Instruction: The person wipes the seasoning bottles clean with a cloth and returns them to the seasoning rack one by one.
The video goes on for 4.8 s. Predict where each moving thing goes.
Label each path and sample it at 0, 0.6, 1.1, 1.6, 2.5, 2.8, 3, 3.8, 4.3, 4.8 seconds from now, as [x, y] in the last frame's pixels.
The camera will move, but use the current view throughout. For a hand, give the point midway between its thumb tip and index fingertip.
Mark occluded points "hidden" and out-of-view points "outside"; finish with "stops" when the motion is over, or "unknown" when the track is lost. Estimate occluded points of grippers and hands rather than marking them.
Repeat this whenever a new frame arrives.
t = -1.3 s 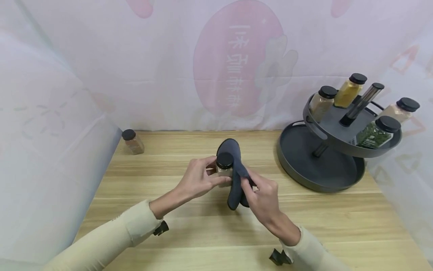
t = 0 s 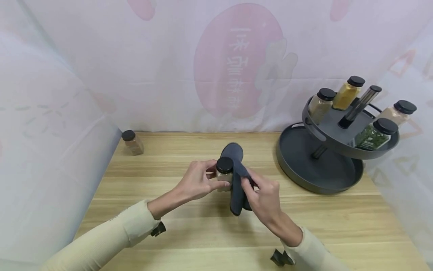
beige spice jar with black lid: [225, 174] [223, 173] [223, 171] [221, 171] [217, 185] [216, 188] [215, 191] stops
dark gray cloth: [239, 178] [238, 170] [237, 185] [239, 186] [248, 175] [250, 176] [252, 176] stops
left hand: [223, 178] [222, 176] [222, 174] [219, 175] [215, 189] [213, 192] [212, 193] [211, 195] [210, 192] [212, 191]
right hand: [237, 172] [237, 170] [233, 178] [238, 178] [254, 169] [257, 169] [258, 170] stops

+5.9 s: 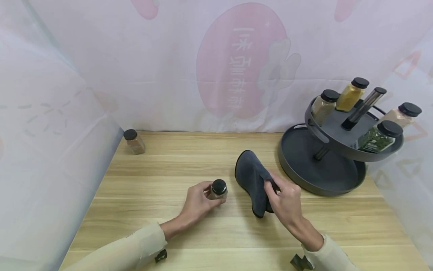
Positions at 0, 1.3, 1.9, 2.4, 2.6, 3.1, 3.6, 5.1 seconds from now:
beige spice jar with black lid: [218, 192] [226, 183] [225, 180] [227, 176] [228, 180] [228, 180] [230, 179] [223, 175]
dark gray cloth: [254, 181] [239, 188] [238, 193] [240, 192] [242, 178] [242, 174] [243, 174] [246, 189]
left hand: [218, 194] [224, 184] [224, 181] [226, 180] [227, 182] [226, 183] [227, 181] [221, 177]
right hand: [260, 176] [237, 183] [236, 186] [239, 183] [242, 181] [243, 181] [244, 180] [248, 181]

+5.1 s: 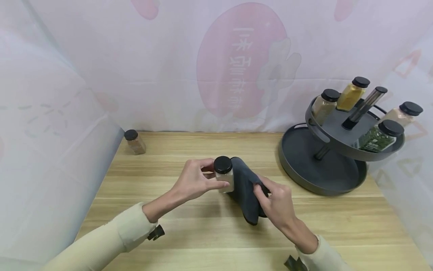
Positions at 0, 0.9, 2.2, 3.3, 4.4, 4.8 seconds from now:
beige spice jar with black lid: [224, 175] [220, 185] [214, 191] [214, 190] [216, 189] [215, 187]
dark gray cloth: [246, 189] [254, 182] [255, 185] [254, 187] [251, 189] [251, 189]
left hand: [222, 177] [217, 188] [211, 191] [213, 187] stops
right hand: [249, 181] [262, 174] [262, 176] [260, 179] [256, 181] [256, 181]

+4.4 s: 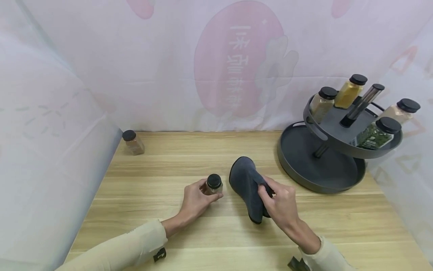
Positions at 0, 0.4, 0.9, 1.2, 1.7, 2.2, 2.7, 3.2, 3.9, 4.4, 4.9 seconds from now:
beige spice jar with black lid: [214, 188] [214, 186] [217, 185] [218, 183] [222, 180] [222, 178] [222, 177] [222, 179] [221, 179] [221, 175] [217, 173]
dark gray cloth: [249, 188] [249, 188] [243, 184] [238, 184] [235, 184] [235, 180] [235, 182] [234, 186] [235, 185] [235, 189] [238, 189]
left hand: [214, 189] [212, 188] [216, 188] [217, 187] [221, 183] [222, 183] [221, 182] [220, 184] [221, 183] [220, 178] [217, 175]
right hand: [254, 180] [254, 180] [248, 178] [241, 177] [233, 181] [233, 179] [232, 179] [232, 181] [233, 181] [232, 184] [240, 181]

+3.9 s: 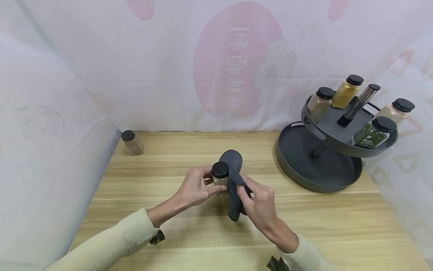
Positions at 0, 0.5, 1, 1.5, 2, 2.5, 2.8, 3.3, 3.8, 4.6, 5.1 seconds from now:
beige spice jar with black lid: [221, 178] [221, 174] [217, 172] [217, 184] [216, 190] [215, 193] [214, 193] [215, 191] [215, 191] [219, 191] [219, 190]
dark gray cloth: [235, 184] [234, 188] [238, 188] [246, 180] [249, 182] stops
left hand: [220, 182] [220, 177] [216, 175] [217, 188] [214, 194] [212, 197] [212, 196] [214, 188] [216, 189] [214, 192] [209, 190]
right hand: [233, 180] [232, 183] [239, 180] [252, 173] stops

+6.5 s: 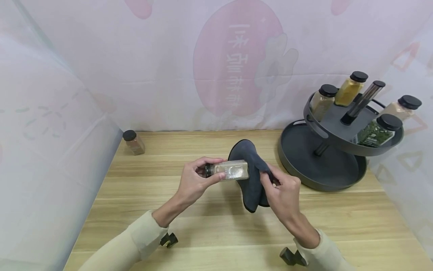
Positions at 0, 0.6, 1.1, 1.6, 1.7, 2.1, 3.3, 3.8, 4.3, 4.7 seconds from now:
beige spice jar with black lid: [227, 170] [226, 167] [226, 167] [225, 167] [225, 166] [225, 167] [223, 166] [223, 165] [219, 173] [216, 183]
dark gray cloth: [253, 175] [251, 180] [251, 177] [250, 177] [252, 169] [250, 177] [250, 167] [248, 179] [257, 159] [266, 139]
left hand: [219, 169] [218, 166] [217, 165] [217, 165] [217, 165] [216, 166] [215, 164] [215, 164] [213, 171] [212, 182]
right hand: [256, 168] [252, 169] [252, 167] [251, 166] [254, 166] [250, 166] [249, 166] [247, 167] [262, 146] [269, 127]

